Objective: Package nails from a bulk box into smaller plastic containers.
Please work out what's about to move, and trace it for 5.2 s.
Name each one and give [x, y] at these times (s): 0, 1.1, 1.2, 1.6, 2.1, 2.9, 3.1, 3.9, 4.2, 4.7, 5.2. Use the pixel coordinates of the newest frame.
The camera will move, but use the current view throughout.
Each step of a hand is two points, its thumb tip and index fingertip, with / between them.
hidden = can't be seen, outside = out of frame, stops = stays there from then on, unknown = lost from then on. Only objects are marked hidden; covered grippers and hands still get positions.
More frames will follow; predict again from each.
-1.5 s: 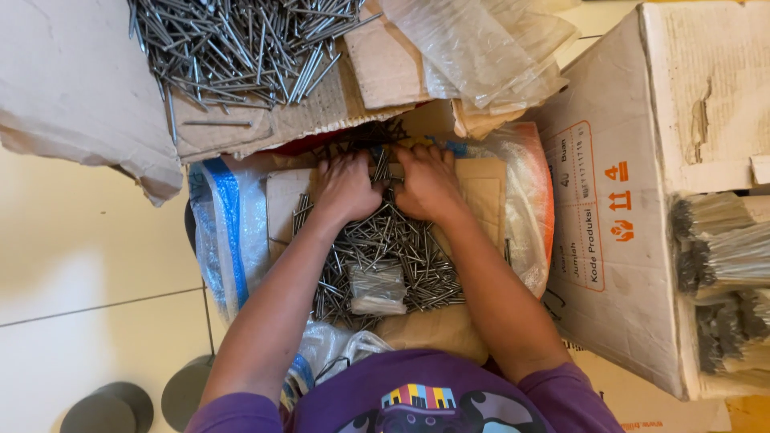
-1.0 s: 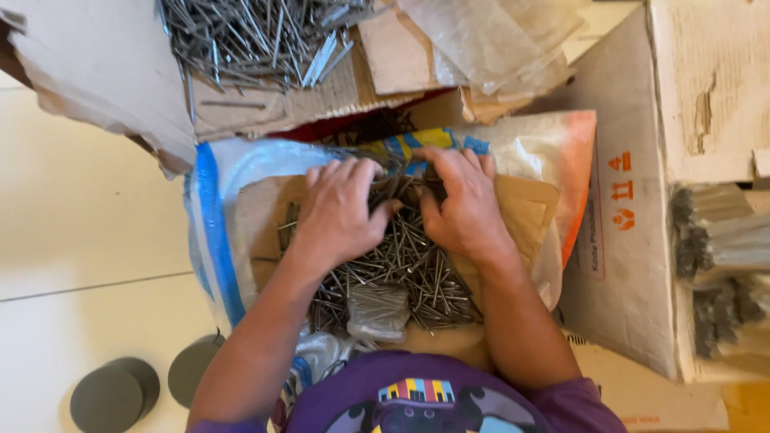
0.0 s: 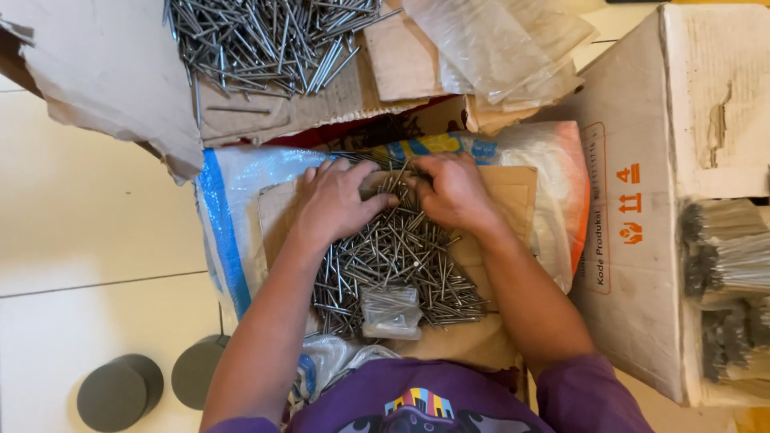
small clear plastic bag of nails: [391, 313] [391, 313] [391, 313] [391, 313] [395, 289] [385, 232] [379, 232] [379, 226] [379, 233] [362, 237] [372, 224]
left hand: [395, 200]/[377, 176] [394, 227]/[397, 200] [406, 254]/[400, 211] [407, 267]/[397, 210] [385, 300]/[382, 267] [390, 203]/[380, 194] [382, 209]/[370, 194] [372, 228]/[374, 224] [368, 235]/[368, 231] [363, 246]/[358, 219] [358, 230]/[357, 208]
right hand: [409, 185]/[411, 172] [405, 221]/[407, 192] [402, 232]/[404, 196] [402, 233]/[407, 199] [405, 288]/[404, 232] [413, 205]/[415, 199] [405, 219]/[406, 200] [412, 212]/[412, 185] [411, 214]/[405, 196] [401, 209]/[395, 198] [406, 206]/[401, 196]

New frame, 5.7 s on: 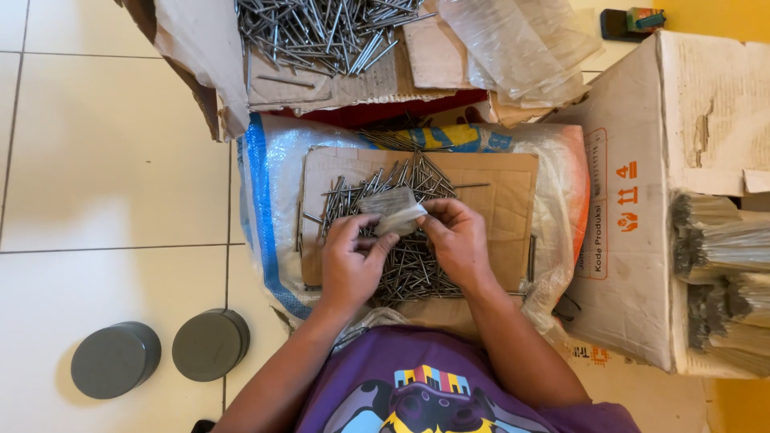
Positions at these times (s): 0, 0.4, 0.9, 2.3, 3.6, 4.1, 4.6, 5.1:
left hand: [392, 234]/[376, 217] [366, 216]/[366, 218] [396, 233]/[371, 219] [384, 231]/[383, 208] [376, 229]/[378, 210] [380, 231]/[378, 210] stops
right hand: [419, 218]/[419, 205] [414, 217]/[421, 205] [405, 219]/[408, 209] [439, 215]/[439, 202] [451, 206]/[446, 199] [433, 211]/[428, 207] [425, 211]/[422, 210] [407, 217]/[404, 216]

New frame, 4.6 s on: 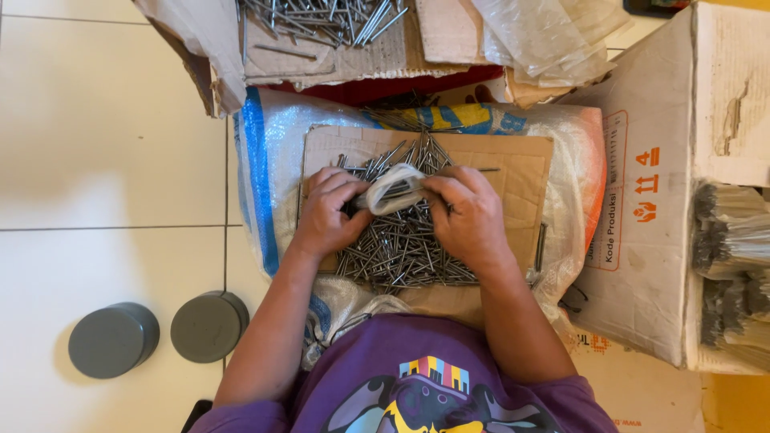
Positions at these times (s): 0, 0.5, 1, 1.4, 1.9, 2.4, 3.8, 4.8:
small clear plastic bag of nails: [396, 190] [395, 193] [409, 197] [410, 188] [407, 213] [426, 209] [418, 213] [410, 191]
left hand: [376, 207]/[371, 192] [382, 207]/[378, 189] [384, 208]/[387, 190] [392, 204]/[385, 187] [385, 222]/[391, 205] [399, 219]/[405, 205] [393, 221]/[392, 203] [394, 211]/[389, 194]
right hand: [426, 188]/[423, 186] [407, 194]/[404, 193] [440, 205]/[420, 179] [402, 236]/[415, 184] [420, 236]/[423, 200] [449, 197]/[447, 191] [468, 189]/[469, 184] [452, 197]/[454, 186]

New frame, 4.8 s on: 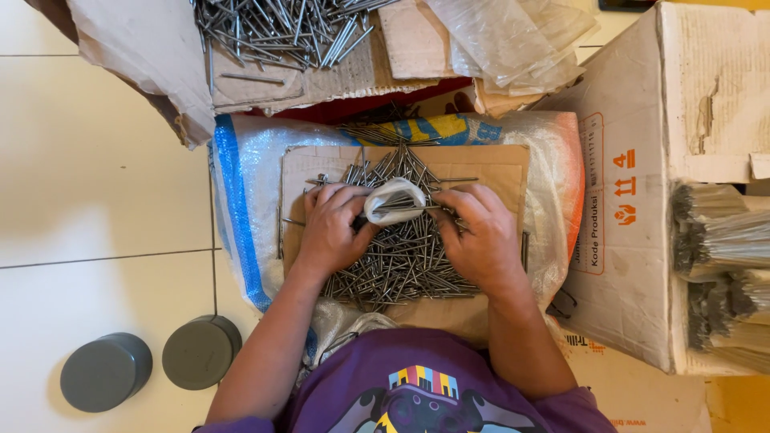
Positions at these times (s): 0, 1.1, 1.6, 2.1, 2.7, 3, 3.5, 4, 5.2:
small clear plastic bag of nails: [395, 202] [405, 222] [410, 226] [413, 214] [403, 216] [401, 220] [401, 213] [401, 217] [403, 220]
left hand: [380, 223]/[374, 206] [379, 228]/[375, 212] [387, 243]/[382, 228] [385, 231]/[384, 215] [373, 234]/[377, 219] [376, 237]/[374, 212] stops
right hand: [433, 207]/[433, 197] [433, 206]/[414, 194] [422, 241]/[418, 222] [425, 227]/[418, 195] [422, 230]/[411, 204] [417, 234]/[405, 189] [431, 212]/[427, 197] [436, 220]/[440, 208] [451, 220]/[439, 215]

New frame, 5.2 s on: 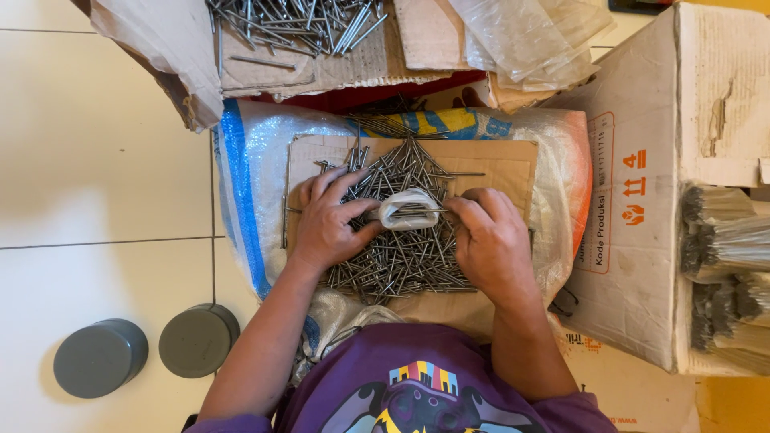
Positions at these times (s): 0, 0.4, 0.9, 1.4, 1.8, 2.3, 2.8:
right hand: [459, 211]/[446, 206] [429, 215]/[427, 206] [415, 250]/[424, 237] [451, 230]/[449, 227] [460, 219]/[451, 204] [462, 207]/[451, 205] [451, 216]/[436, 213]

